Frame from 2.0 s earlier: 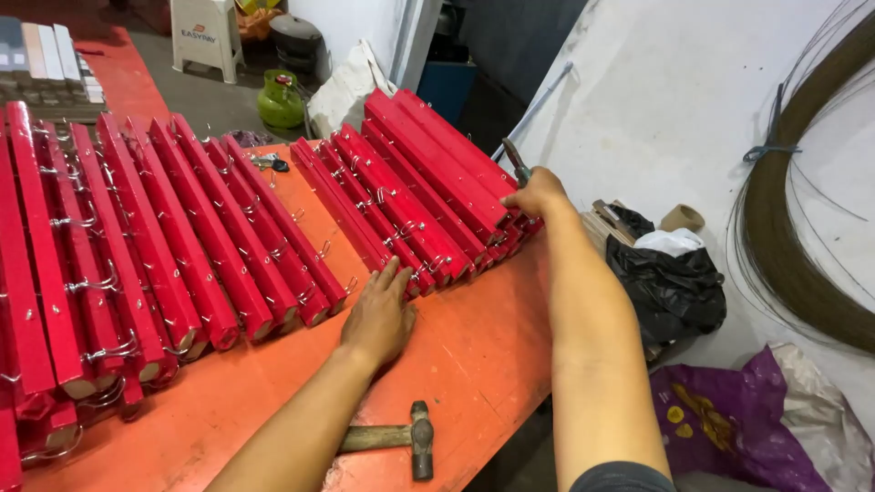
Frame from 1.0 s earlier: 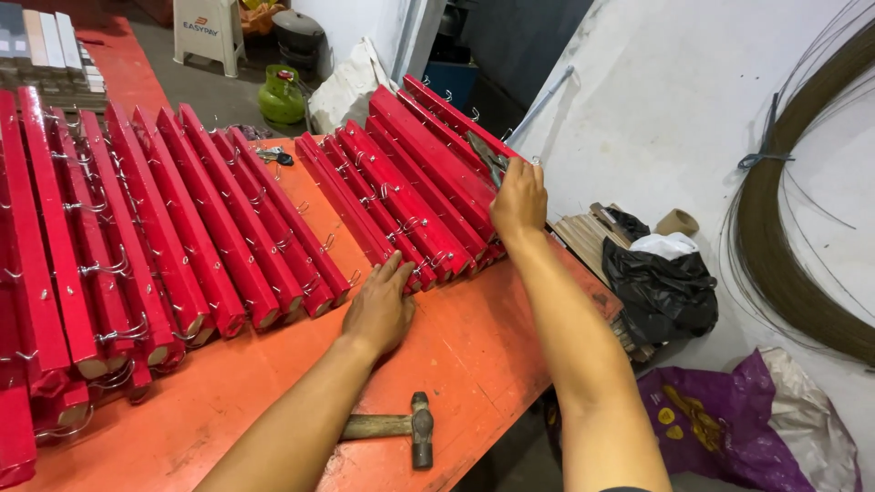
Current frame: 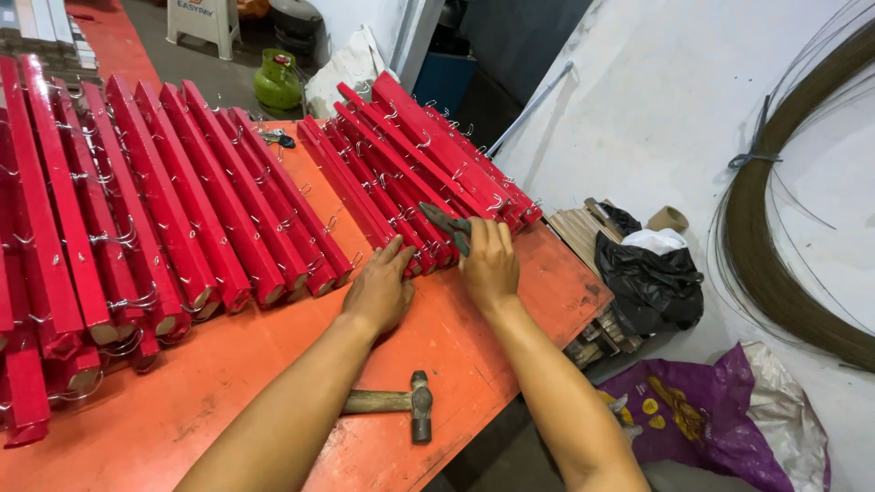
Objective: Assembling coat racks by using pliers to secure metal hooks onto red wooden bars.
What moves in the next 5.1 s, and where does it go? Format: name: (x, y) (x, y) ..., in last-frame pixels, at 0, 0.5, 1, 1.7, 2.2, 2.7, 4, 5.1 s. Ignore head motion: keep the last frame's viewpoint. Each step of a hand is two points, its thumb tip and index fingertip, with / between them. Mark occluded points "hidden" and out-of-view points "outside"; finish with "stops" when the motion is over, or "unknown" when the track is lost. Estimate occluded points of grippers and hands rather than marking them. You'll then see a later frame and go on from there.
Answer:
pliers with teal handles: (457, 230) (448, 212) (439, 203) (471, 186) (456, 224) (376, 303) outside outside
red wooden bar with metal hooks: (409, 153) (393, 160) (391, 151) (386, 121) (325, 155) (121, 292) outside outside
red wooden bar with metal hooks: (396, 164) (384, 176) (382, 172) (383, 209) stops
left hand: (407, 284)/(414, 250) (407, 283)/(413, 250) (405, 284)/(412, 251) (412, 289)/(412, 253) (369, 243)/(367, 215) (132, 300)/(128, 297) unknown
right hand: (468, 246)/(470, 224) (452, 233)/(463, 210) (458, 211)/(463, 204) (500, 187)/(501, 176) (492, 207)/(488, 187) (396, 263)/(396, 216) outside outside

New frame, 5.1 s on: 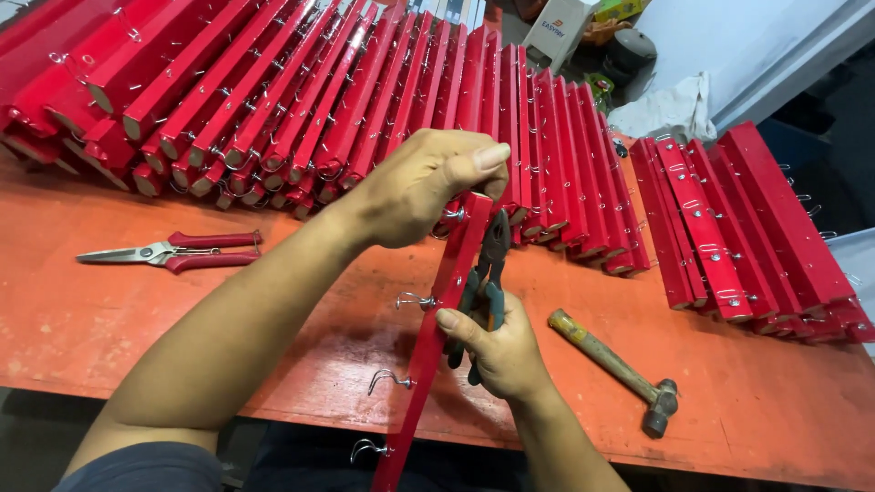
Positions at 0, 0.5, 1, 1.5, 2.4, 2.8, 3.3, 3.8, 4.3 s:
pliers with teal handles: (487, 280) (554, 290) (553, 289) (500, 300) (487, 318) (483, 320) (495, 319) (532, 363) (533, 361)
red wooden bar with metal hooks: (432, 342) (435, 356) (446, 363) (428, 347) (446, 348) (446, 349) (443, 347) (451, 364) (449, 365)
left hand: (497, 152)/(486, 205) (505, 189)/(465, 215) (516, 210)/(493, 231) (479, 188)/(468, 216) (458, 169)/(488, 180) (459, 223)/(495, 241) (488, 269)/(501, 236) (503, 293)/(507, 247) (502, 298)/(507, 258)
right hand: (432, 304)/(444, 314) (567, 315)/(542, 319) (571, 304)/(548, 312) (517, 274)/(493, 338) (444, 347)/(455, 310) (443, 351)/(451, 315) (481, 334)/(472, 333) (547, 376)/(531, 391) (542, 367)/(525, 385)

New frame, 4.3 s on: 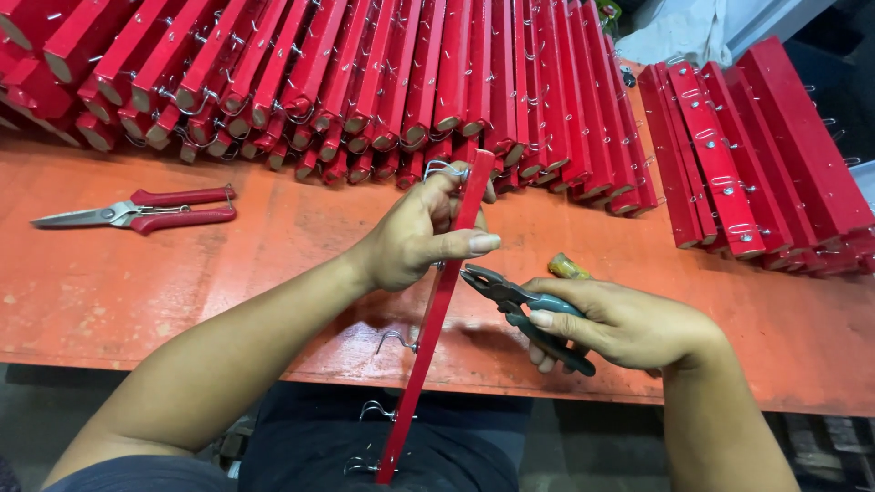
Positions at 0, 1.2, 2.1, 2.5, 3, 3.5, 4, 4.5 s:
pliers with teal handles: (525, 309) (441, 330) (489, 297) (471, 307) (514, 340) (513, 371) (479, 365) (431, 377)
red wooden bar with metal hooks: (433, 317) (414, 300) (460, 295) (440, 300) (428, 303) (447, 307) (419, 299) (396, 266)
left hand: (488, 242)/(494, 198) (425, 153)/(441, 179) (397, 325)/(428, 235) (417, 245)/(460, 248) (446, 289)/(451, 263) (472, 308)/(473, 272) (444, 289)/(443, 257) (400, 244)/(419, 223)
right hand: (534, 314)/(517, 334) (400, 366)/(407, 338) (446, 344)/(447, 312) (429, 359)/(433, 316) (516, 356)/(499, 374) (525, 382)/(526, 418) (485, 359)/(505, 403) (438, 369)/(420, 404)

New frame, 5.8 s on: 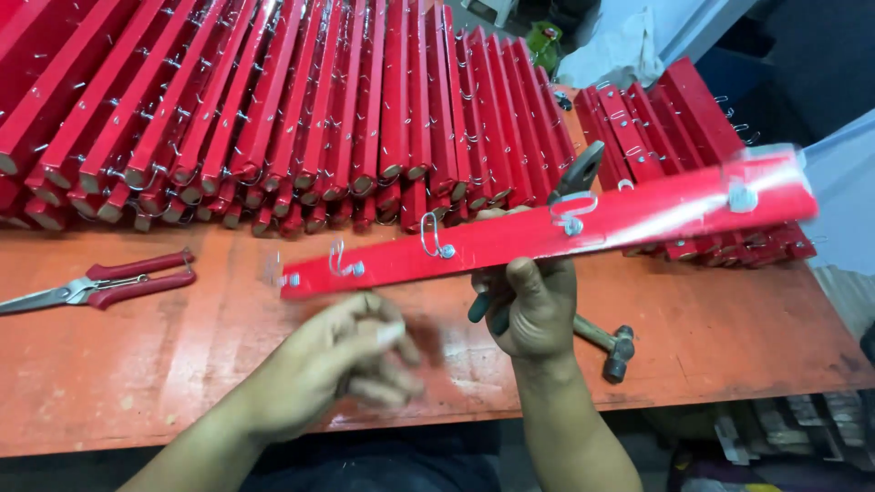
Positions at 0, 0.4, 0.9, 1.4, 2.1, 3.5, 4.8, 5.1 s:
pliers with teal handles: (558, 202) (479, 257) (420, 298) (392, 300) (413, 298) (370, 366) (405, 346) (404, 345)
red wooden bar with metal hooks: (526, 235) (450, 248) (382, 296) (355, 308) (331, 320) (329, 327) (362, 338) (365, 336)
left hand: (395, 330)/(399, 331) (363, 266)/(370, 235) (326, 263)/(337, 270) (340, 313)/(365, 253) (358, 320)/(360, 261) (354, 327)/(343, 278) (284, 150)/(342, 168) (301, 139)/(378, 176)
right hand: (515, 259)/(495, 221) (445, 260)/(444, 246) (367, 347)/(381, 309) (346, 350)/(351, 301) (410, 314)/(407, 329) (375, 346)/(366, 390) (367, 395)/(374, 355) (367, 395)/(371, 355)

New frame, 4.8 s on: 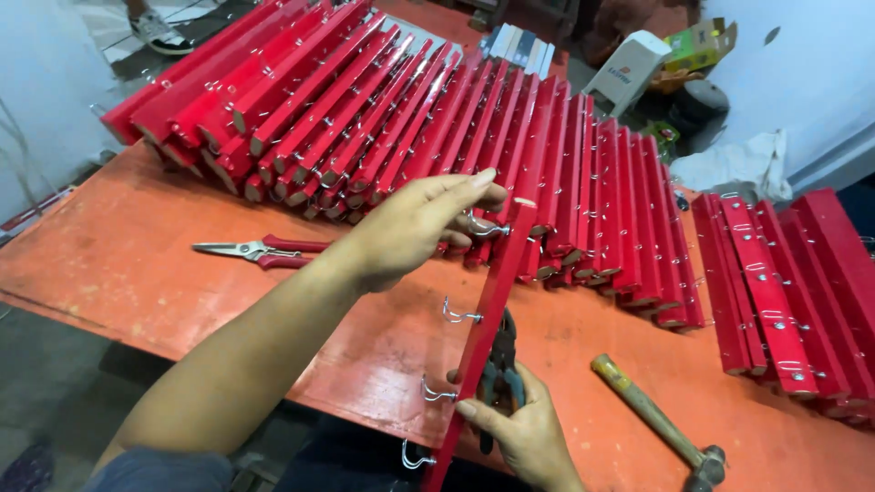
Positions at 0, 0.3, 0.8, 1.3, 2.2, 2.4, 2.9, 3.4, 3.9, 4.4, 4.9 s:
pliers with teal handles: (500, 372) (499, 371) (494, 367) (517, 356) (551, 310) (516, 330) (493, 375) (573, 371) (702, 233) (620, 168) (708, 226)
red wooden bar with metal hooks: (479, 348) (481, 347) (480, 345) (464, 345) (466, 356) (465, 353) (472, 344) (536, 262) (653, 225) (601, 190) (599, 190)
left hand: (485, 179)/(512, 204) (500, 175)/(540, 217) (531, 261)/(548, 226) (514, 274)/(513, 230) (512, 286)/(512, 246) (513, 279)/(516, 240) (533, 233)/(532, 188) (560, 123)/(575, 100) (543, 245)/(558, 245) (536, 263)/(537, 267) (532, 271)/(530, 273)
right hand: (459, 404)/(468, 372) (459, 404)/(465, 371) (450, 405)/(463, 375) (502, 377)/(490, 369) (560, 301)/(565, 347) (537, 306)/(513, 368) (465, 393)/(466, 383) (536, 407)/(548, 385) (651, 248)/(666, 256) (600, 198)/(608, 199) (685, 241)/(694, 248)

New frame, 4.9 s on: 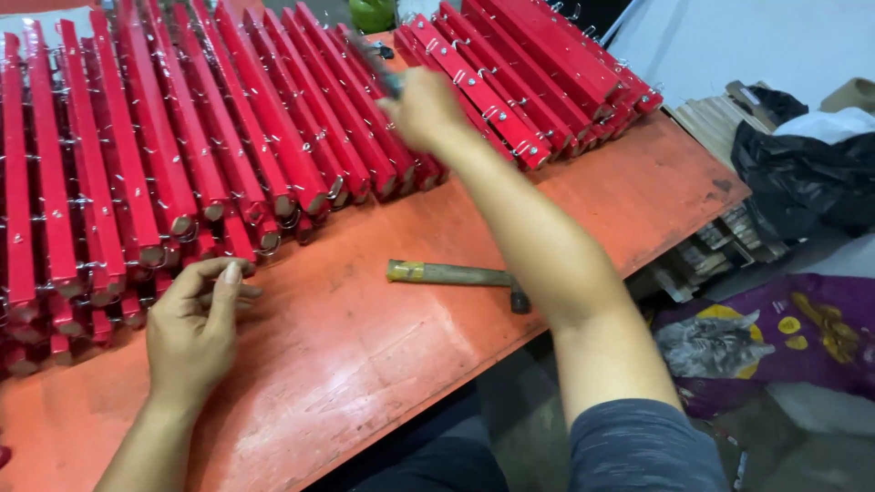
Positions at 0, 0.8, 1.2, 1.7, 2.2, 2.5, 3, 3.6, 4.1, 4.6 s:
pliers with teal handles: (383, 77) (498, 62) (438, 129) (293, 339) (265, 326) (239, 353) (201, 399) (114, 405) (69, 442) (170, 419)
red wooden bar with metal hooks: (480, 90) (471, 81) (386, 105) (224, 336) (248, 382) (224, 413) (154, 490) outside outside outside
left hand: (232, 270)/(241, 268) (247, 275)/(253, 271) (246, 271)/(252, 247) (198, 366)/(217, 325) (213, 456)/(247, 410) outside/(8, 300) outside/(16, 357) outside outside outside
right hand: (378, 106)/(392, 106) (500, 104)/(509, 92) (394, 166)/(412, 164) (259, 388)/(256, 360) (225, 370)/(246, 365) (199, 427)/(225, 394) outside/(195, 447) (115, 448)/(153, 417) (42, 448)/(161, 448) (145, 439)/(160, 433)

